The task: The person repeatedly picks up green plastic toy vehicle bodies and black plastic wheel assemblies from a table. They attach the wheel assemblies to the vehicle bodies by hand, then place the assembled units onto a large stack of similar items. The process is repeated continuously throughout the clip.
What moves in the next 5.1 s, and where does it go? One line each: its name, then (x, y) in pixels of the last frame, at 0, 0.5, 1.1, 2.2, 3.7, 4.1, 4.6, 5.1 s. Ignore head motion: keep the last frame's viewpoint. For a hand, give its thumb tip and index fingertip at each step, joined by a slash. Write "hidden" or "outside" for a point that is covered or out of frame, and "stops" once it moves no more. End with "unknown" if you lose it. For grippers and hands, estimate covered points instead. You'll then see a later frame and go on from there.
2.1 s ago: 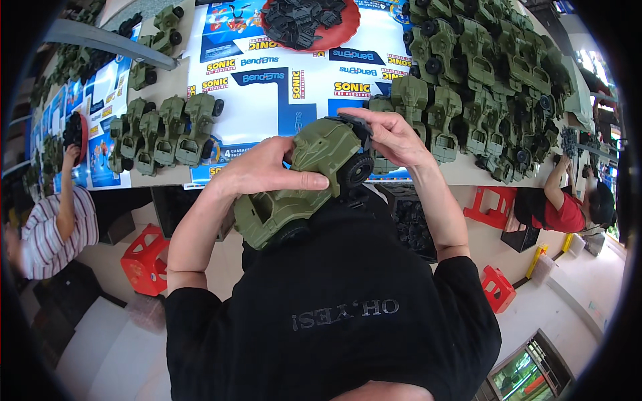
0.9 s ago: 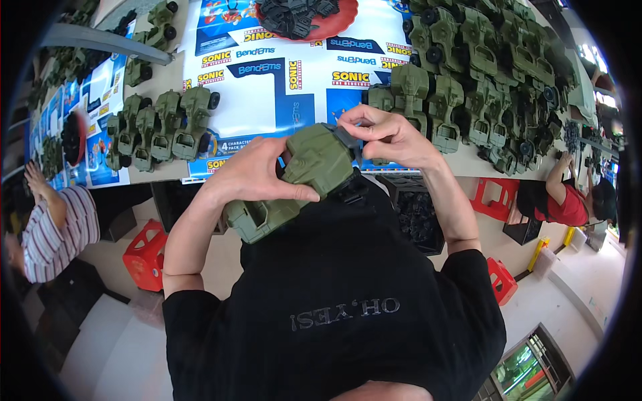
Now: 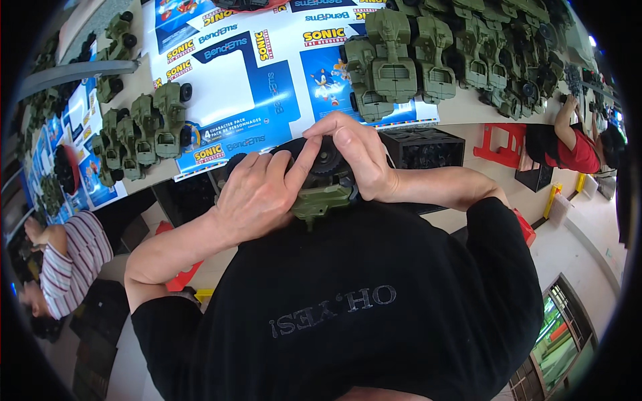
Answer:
green toy vehicle: (306, 190) (270, 141) (270, 165) (344, 40) (505, 21) hidden hidden hidden
green toy vehicle: (170, 118) (170, 118) (170, 118) (170, 118) (170, 118) (170, 118) (165, 115) (202, 107)
black plastic part: (353, 180) (321, 83) (317, 117) outside hidden hidden hidden hidden
left hand: (277, 197)/(313, 136) (289, 146)/(291, 106) (287, 173)/(296, 132) (348, 43)/(325, 19) (286, 94)/(280, 86) (256, 139)/(245, 129) (172, 121)/(159, 121) (216, 109)/(188, 107)
right hand: (336, 130)/(313, 137) (296, 39)/(277, 78) (297, 66)/(269, 114) (339, 111)/(376, 52) (504, 66)/(529, 42) unknown

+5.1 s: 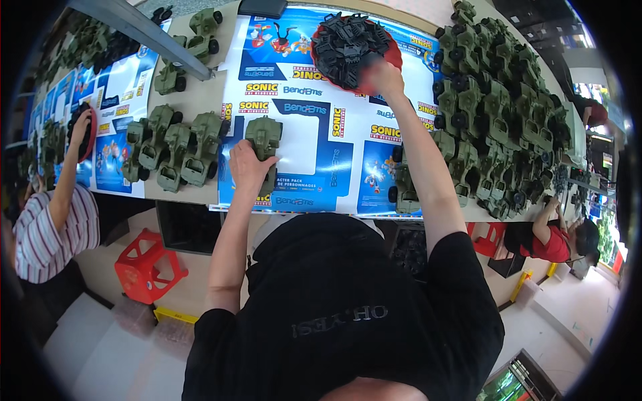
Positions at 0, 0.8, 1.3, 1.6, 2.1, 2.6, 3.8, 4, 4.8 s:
green toy vehicle: (262, 152) (323, 187) (360, 220) (361, 225) (356, 229) (373, 250) (400, 135) (469, 58) hidden
green toy vehicle: (202, 147) (202, 147) (202, 147) (202, 147) (202, 147) (202, 147) (202, 147) (202, 147) (311, 169)
black plastic part: hidden (393, 146) (405, 184) (403, 181) (394, 189) (408, 239) hidden hidden hidden
left hand: (273, 159)/(248, 146) (335, 200)/(325, 170) (380, 235)/(357, 196) (386, 235)/(364, 198) (375, 241)/(355, 205) (362, 261)/(361, 216) (398, 136)/(376, 118) (366, 141)/(344, 116) (320, 178)/(303, 155)
right hand: (363, 72)/(371, 72) (390, 135)/(382, 125) (419, 162)/(383, 167) (413, 154)/(375, 168) (403, 172)/(368, 175) (417, 206)/(372, 206) (390, 184)/(424, 140) (453, 87)/(481, 70) (381, 72)/(385, 61)

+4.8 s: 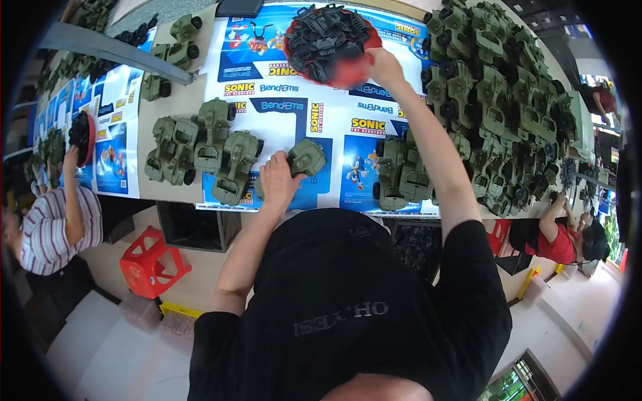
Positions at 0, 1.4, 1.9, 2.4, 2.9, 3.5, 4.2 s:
green toy vehicle: (294, 166) (326, 221) (324, 224) (339, 242) (338, 257) (352, 141) (520, 49)
green toy vehicle: (237, 166) (237, 166) (237, 166) (237, 166) (237, 166) (237, 166) (235, 153)
black plastic part: hidden (374, 169) (368, 175) (382, 231) (379, 259) (341, 86) hidden
left hand: (303, 175)/(284, 152) (348, 233)/(343, 193) (351, 232)/(335, 194) (345, 265)/(332, 212) (324, 264)/(334, 228) (365, 133)/(347, 119) (248, 145)/(237, 137)
right hand: (365, 63)/(370, 52) (386, 183)/(365, 157) (380, 188)/(361, 169) (375, 176)/(346, 201) (374, 213)/(348, 224) (352, 202)/(385, 147) (512, 50)/(528, 57)

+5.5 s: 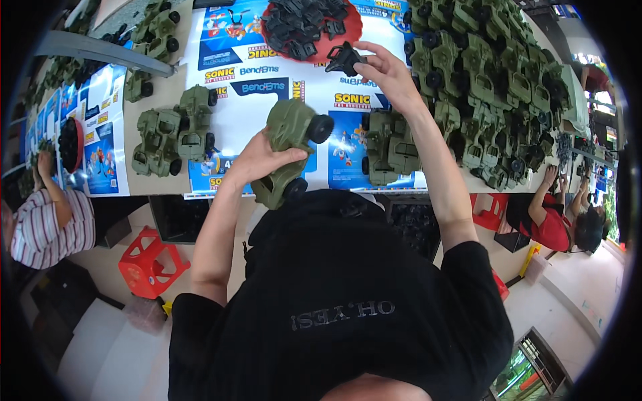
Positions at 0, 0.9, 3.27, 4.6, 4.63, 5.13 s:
green toy vehicle: (285, 152) (305, 193) (317, 164) (465, 6) (465, 6) hidden
green toy vehicle: (195, 121) (195, 121) (195, 121) (191, 118) (191, 117) (233, 128)
black plastic part: (344, 59) (345, 128) (348, 128) hidden hidden hidden
left hand: (305, 157)/(295, 132) (337, 197)/(318, 170) (339, 181)/(324, 144) (209, 123)/(183, 120) (208, 121)/(182, 118) (248, 132)/(223, 125)
right hand: (358, 65)/(353, 55) (336, 100)/(321, 123) (370, 123)/(363, 110) (461, 8)/(471, 2) (429, 12)/(434, 3) (314, 27)/(324, 26)

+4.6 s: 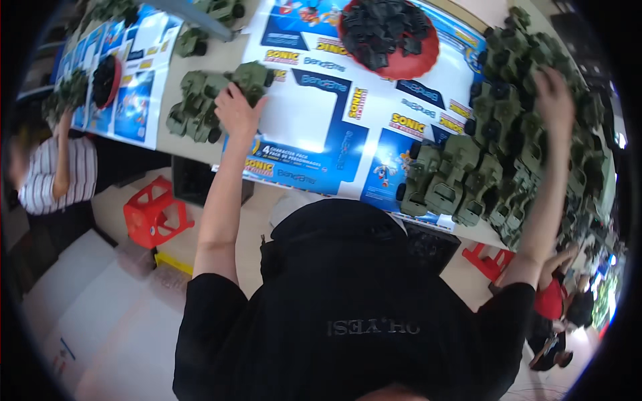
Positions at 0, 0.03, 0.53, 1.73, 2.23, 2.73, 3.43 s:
green toy vehicle: (244, 90) (244, 89) (283, 112) (335, 201) (334, 204) (341, 209) (349, 264)
black plastic part: hidden hidden hidden (387, 133) (388, 135) (400, 160) (376, 261)
left hand: (260, 100)/(235, 88) (260, 97)/(234, 86) (298, 121)/(274, 105) (363, 196)/(353, 169) (366, 199)/(355, 168) (361, 218)/(345, 164) (320, 244)/(343, 220)
right hand: (543, 77)/(552, 73) (513, 69)/(519, 61) (394, 37)/(404, 39) (393, 139)/(374, 120) (404, 148)/(377, 114) (427, 136)/(390, 139) (383, 219)/(363, 217)

